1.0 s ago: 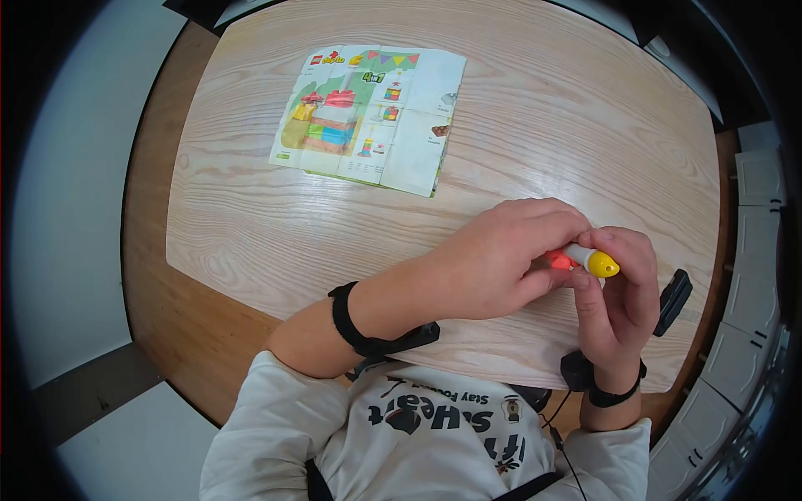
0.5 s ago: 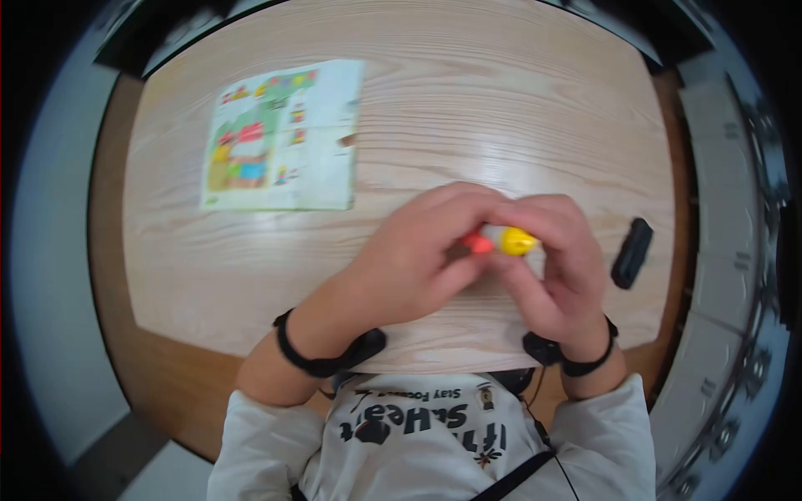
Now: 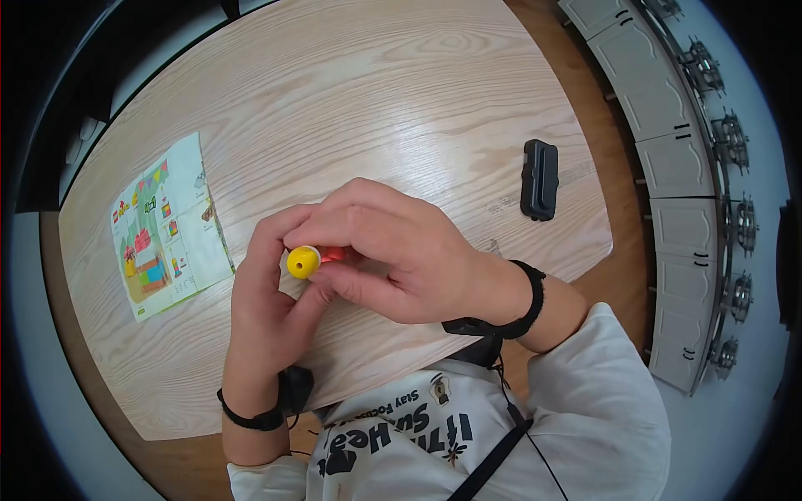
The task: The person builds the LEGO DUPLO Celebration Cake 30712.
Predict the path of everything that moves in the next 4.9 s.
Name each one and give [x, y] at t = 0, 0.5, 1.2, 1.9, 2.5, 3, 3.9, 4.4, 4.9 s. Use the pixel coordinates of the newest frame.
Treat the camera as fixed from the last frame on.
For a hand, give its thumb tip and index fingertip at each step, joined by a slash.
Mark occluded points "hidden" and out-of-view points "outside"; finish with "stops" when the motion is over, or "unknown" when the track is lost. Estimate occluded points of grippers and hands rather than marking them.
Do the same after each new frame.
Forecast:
white toy candle with yellow flame: [306, 261] [300, 259] [310, 257] [338, 233] [302, 259] [304, 259] [304, 258] [308, 258] [322, 248]
right hand: [330, 272]/[293, 242] [327, 275]/[303, 249] [327, 270]/[307, 248] [332, 259]/[313, 236] [329, 282]/[304, 253] [328, 281]/[304, 251] [329, 278]/[304, 251] [326, 276]/[301, 248] [323, 267]/[297, 248]

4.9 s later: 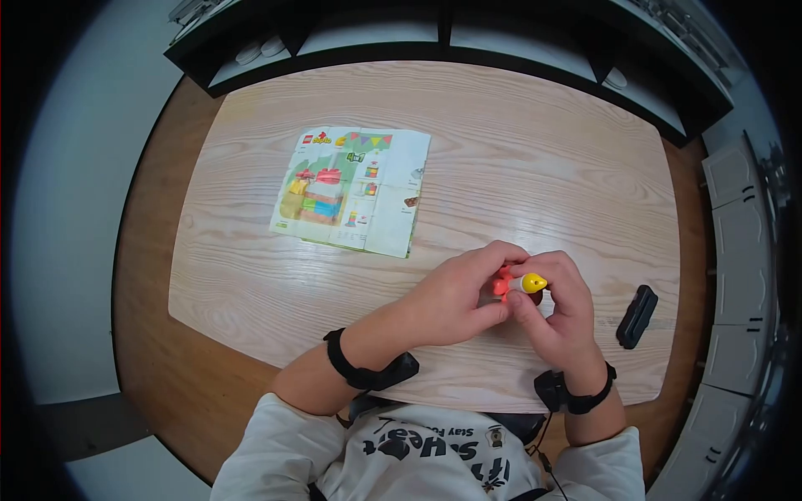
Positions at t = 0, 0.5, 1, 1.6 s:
white toy candle with yellow flame: [526, 283] [583, 266] [556, 240] [539, 290]
left hand: [508, 310]/[523, 258] [515, 315]/[525, 257] [494, 302]/[514, 258] [492, 303]/[507, 270]
right hand: [514, 295]/[514, 274] [554, 277]/[567, 257] [549, 260]/[557, 249] [509, 298]/[514, 279]

